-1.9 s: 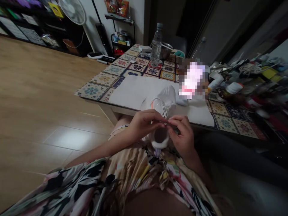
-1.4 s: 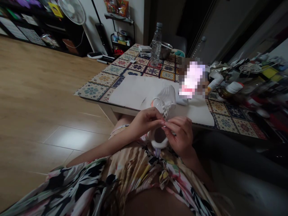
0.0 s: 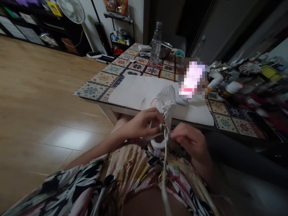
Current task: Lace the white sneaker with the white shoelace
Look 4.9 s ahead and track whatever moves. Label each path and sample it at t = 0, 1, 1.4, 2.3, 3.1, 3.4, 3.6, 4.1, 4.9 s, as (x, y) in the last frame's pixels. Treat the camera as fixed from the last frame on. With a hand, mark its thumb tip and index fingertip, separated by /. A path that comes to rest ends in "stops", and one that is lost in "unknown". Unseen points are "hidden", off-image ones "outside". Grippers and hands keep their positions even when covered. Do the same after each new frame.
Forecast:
white shoelace: (166, 131) (165, 122) (169, 129) (170, 131) (163, 121) (163, 121) (164, 121) stops
left hand: (161, 129)/(162, 127) (152, 136)/(149, 135) (173, 138)/(168, 138) (172, 134)/(167, 135) (153, 119)/(151, 119) (152, 125)/(151, 128) (153, 129)/(152, 130) (165, 124)/(162, 123) (165, 124)/(164, 123)

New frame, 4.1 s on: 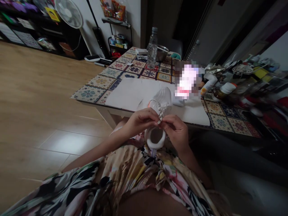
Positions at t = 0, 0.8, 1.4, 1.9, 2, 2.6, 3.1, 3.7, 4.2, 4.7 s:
white shoelace: (160, 120) (161, 121) (160, 118) (161, 119) (160, 121) (158, 122) (158, 124) (158, 124) (159, 130) (160, 134)
left hand: (160, 125)/(158, 124) (160, 125)/(159, 124) (160, 125)/(160, 123) (162, 124)/(160, 125) (162, 123)/(158, 125) (158, 117)/(155, 119) (157, 114)/(155, 116) (154, 121)/(150, 120) (157, 130)/(157, 130) (149, 136)/(146, 138)
right hand: (161, 123)/(160, 123) (159, 128)/(159, 126) (162, 125)/(160, 123) (163, 124)/(160, 127) (160, 128)/(159, 128) (161, 132)/(161, 135) (161, 134)/(160, 137) (161, 124)/(158, 125) (166, 130)/(165, 127) (168, 139)/(165, 142)

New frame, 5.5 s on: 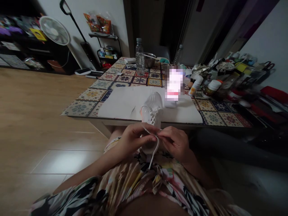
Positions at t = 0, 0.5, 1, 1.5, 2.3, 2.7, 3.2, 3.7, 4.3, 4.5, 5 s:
white shoelace: (156, 136) (160, 134) (156, 133) (156, 131) (153, 128) (152, 128) (152, 126) (153, 127) (154, 125) stops
left hand: (157, 139)/(158, 133) (158, 140)/(157, 144) (154, 136)/(153, 138) (151, 123)/(146, 126) (144, 132)/(142, 131) (139, 133)/(137, 135) (138, 134)/(135, 137) (135, 132)/(138, 126) (149, 132)/(148, 135) (154, 131)/(154, 133) (156, 127)/(155, 120)
right hand: (160, 139)/(156, 139) (160, 136)/(161, 142) (158, 138)/(155, 139) (163, 138)/(164, 141) (161, 131)/(163, 134) (164, 142)/(166, 142) (163, 135)/(163, 134) (161, 135)/(161, 135) (161, 126)/(160, 127) (157, 126)/(156, 125) (155, 130)/(154, 127)

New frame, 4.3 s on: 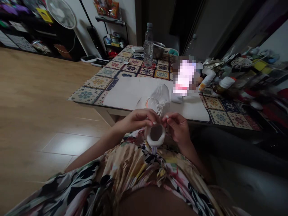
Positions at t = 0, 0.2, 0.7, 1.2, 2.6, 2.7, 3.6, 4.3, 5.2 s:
white shoelace: (160, 118) (161, 118) (160, 117) (162, 118) (158, 121) (157, 122) (158, 128) (158, 125) (161, 128)
left hand: (155, 125)/(154, 128) (161, 124)/(159, 126) (162, 121)/(162, 113) (161, 123)/(158, 123) (157, 112)/(154, 109) (156, 111)/(153, 109) (157, 127)/(157, 124) (133, 130)/(130, 134) (164, 137)/(162, 138)
right hand: (167, 120)/(166, 120) (163, 120)/(162, 118) (161, 123)/(160, 120) (165, 117)/(165, 116) (159, 131)/(160, 136) (158, 132)/(160, 136) unknown

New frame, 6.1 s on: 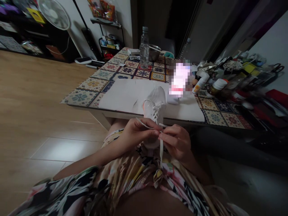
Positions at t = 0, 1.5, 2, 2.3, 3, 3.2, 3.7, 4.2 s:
white shoelace: (160, 131) (154, 122) (156, 121) stops
left hand: (161, 134)/(157, 132) (144, 130)/(143, 131) (155, 126)/(155, 127) (156, 122)/(156, 118) (143, 117)/(147, 114) (157, 125)/(157, 122) (155, 123)/(155, 122) (155, 122)/(156, 123)
right hand: (162, 139)/(157, 141) (168, 134)/(167, 134) (158, 123)/(157, 122) (155, 125)/(157, 124) (159, 121)/(160, 122) (159, 122)/(159, 124) (158, 122)/(158, 119) (157, 123)/(156, 125)

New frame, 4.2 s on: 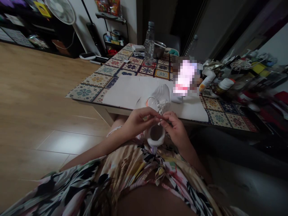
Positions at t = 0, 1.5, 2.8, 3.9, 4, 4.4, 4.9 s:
white shoelace: (161, 118) (157, 126) (160, 126) (162, 123) (163, 125) (163, 124) (161, 125)
left hand: (159, 120)/(160, 121) (159, 119)/(159, 114) (130, 122)/(128, 129) (166, 132)/(164, 133) (165, 132)/(162, 135) (163, 127)/(157, 130) (160, 124)/(153, 125)
right hand: (161, 121)/(160, 123) (157, 133)/(158, 130) (192, 138)/(184, 142) (168, 130)/(167, 135) (167, 131)/(165, 133) (167, 132)/(164, 132) (165, 130)/(167, 134)

